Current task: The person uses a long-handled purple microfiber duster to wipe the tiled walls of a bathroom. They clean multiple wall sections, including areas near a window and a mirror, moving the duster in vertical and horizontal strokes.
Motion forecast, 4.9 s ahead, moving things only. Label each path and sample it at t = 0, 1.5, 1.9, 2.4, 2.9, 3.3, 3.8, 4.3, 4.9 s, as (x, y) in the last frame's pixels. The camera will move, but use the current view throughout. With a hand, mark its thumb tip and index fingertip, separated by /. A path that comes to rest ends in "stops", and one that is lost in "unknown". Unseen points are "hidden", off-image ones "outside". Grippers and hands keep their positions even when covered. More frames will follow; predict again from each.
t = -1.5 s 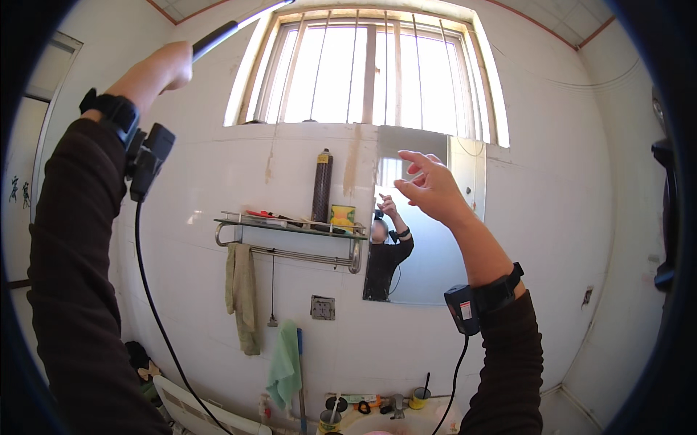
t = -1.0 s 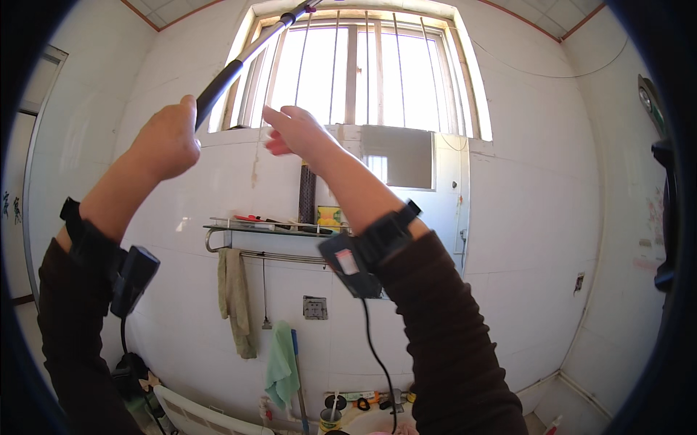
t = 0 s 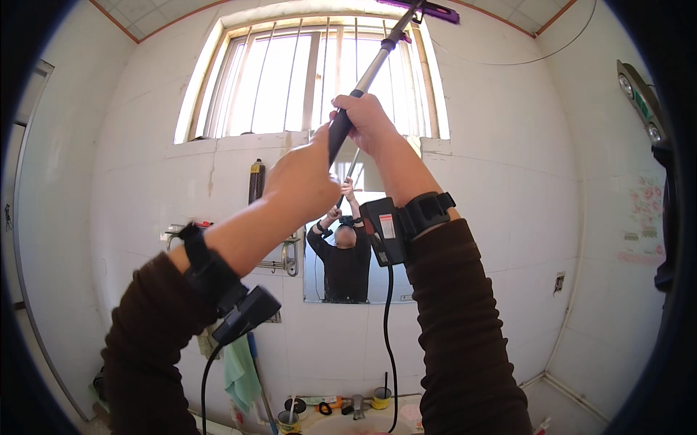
long-handled purple microfiber duster: (389, 43) (282, 378) (360, 428) (469, 292) (506, 176) (544, 122) (537, 106) (483, 69) (490, 87)
right hand: (333, 102)/(337, 104) outside outside (468, 372)/(450, 370) (490, 264)/(498, 229) (512, 205)/(513, 179) (493, 151)/(498, 131) (433, 108)/(432, 107) (453, 109)/(468, 94)

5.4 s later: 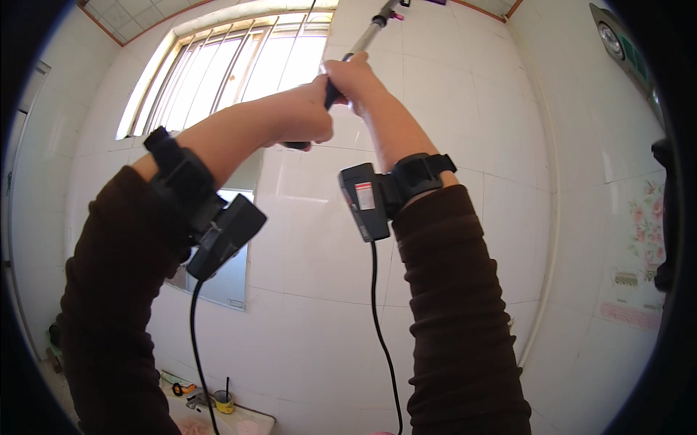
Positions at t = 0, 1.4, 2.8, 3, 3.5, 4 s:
long-handled purple microfiber duster: (378, 23) (334, 46) (526, 134) (522, 140) (469, 244) (432, 368)
left hand: (325, 138)/(334, 92) (310, 160)/(300, 105) (496, 250)/(499, 199) (475, 297)/(482, 243) (357, 428)/(366, 395) outside
right hand: (323, 66)/(366, 59) (298, 90)/(320, 78) (492, 157)/(514, 137) (484, 175)/(507, 155) (414, 323)/(442, 304) (391, 403)/(403, 400)

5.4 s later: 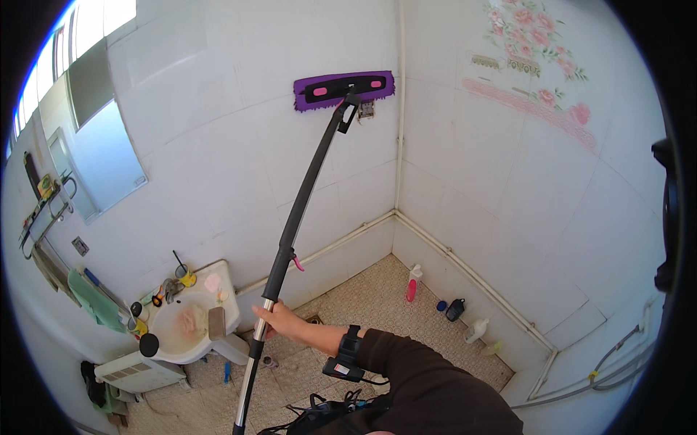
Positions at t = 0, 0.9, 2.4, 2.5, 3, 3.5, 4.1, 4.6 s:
long-handled purple microfiber duster: (281, 266) (248, 299) (309, 342) (297, 340) (196, 259) (243, 329) (277, 355) (177, 228)
right hand: (253, 308)/(260, 314) (225, 354)/(231, 360) (302, 300)/(323, 288) (289, 299)/(306, 287) (180, 174)/(197, 161) (229, 283)/(247, 263) (271, 318)/(287, 306) (158, 134)/(178, 116)

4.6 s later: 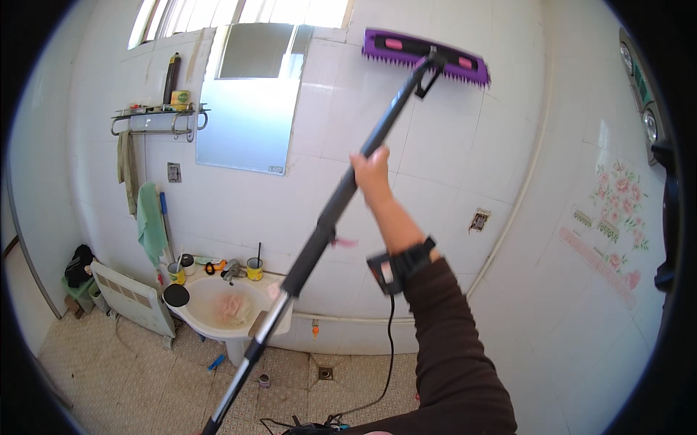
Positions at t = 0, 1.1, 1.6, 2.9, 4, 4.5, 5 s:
long-handled purple microfiber duster: (321, 237) (286, 342) (284, 360) (267, 374) (294, 408) (314, 410) (343, 386)
right hand: (351, 154)/(370, 151) (297, 306)/(317, 299) (302, 301)/(323, 291) (280, 327)/(307, 315) (302, 381)/(323, 375) (315, 382)/(332, 380) (361, 338)/(370, 338)

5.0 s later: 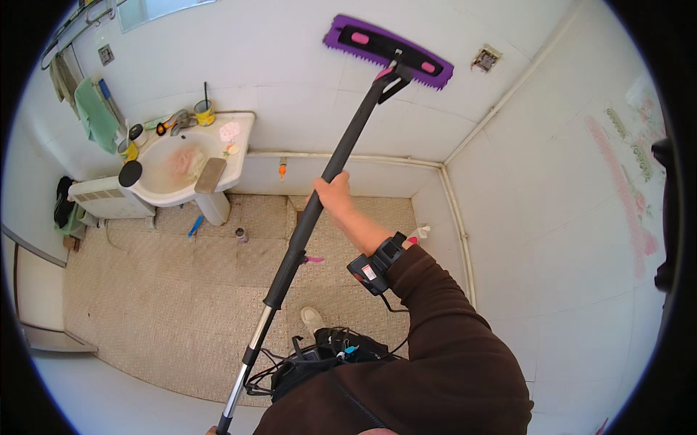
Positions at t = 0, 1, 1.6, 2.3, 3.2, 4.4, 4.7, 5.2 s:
long-handled purple microfiber duster: (298, 245) (348, 266) (368, 255) (378, 246) (364, 253) (383, 199) (393, 140) (406, 82)
left hand: outside outside outside outside outside (248, 394)/(243, 395) (220, 382)/(214, 382) (149, 385)/(145, 386)
right hand: (315, 181)/(329, 180) (352, 233)/(373, 225) (383, 205)/(398, 202) (390, 208)/(399, 208) (370, 225)/(382, 225) (428, 141)/(432, 143) (463, 74)/(461, 82) (502, 32)/(484, 38)

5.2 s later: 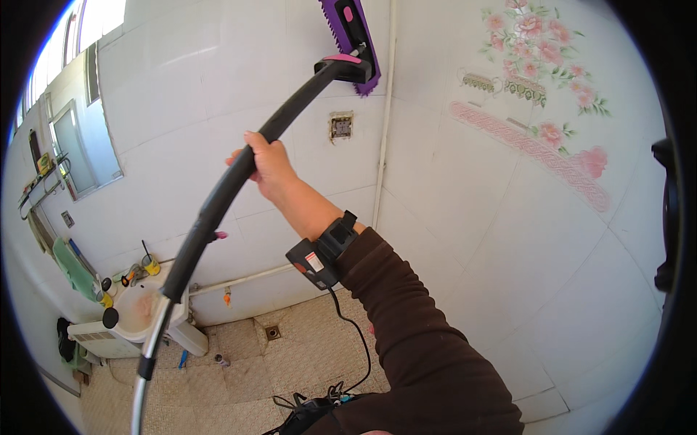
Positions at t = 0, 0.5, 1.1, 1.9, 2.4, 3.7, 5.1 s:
long-handled purple microfiber duster: (209, 220) (231, 193) (279, 239) (251, 215) (264, 292) (238, 382) (245, 395)
left hand: outside (94, 419)/(94, 423) outside outside outside outside outside
right hand: (248, 131)/(246, 144) (283, 124)/(280, 134) (305, 187)/(312, 194) (288, 147)/(292, 157) (292, 228)/(296, 236) (216, 340)/(227, 334) (293, 387)/(320, 347)

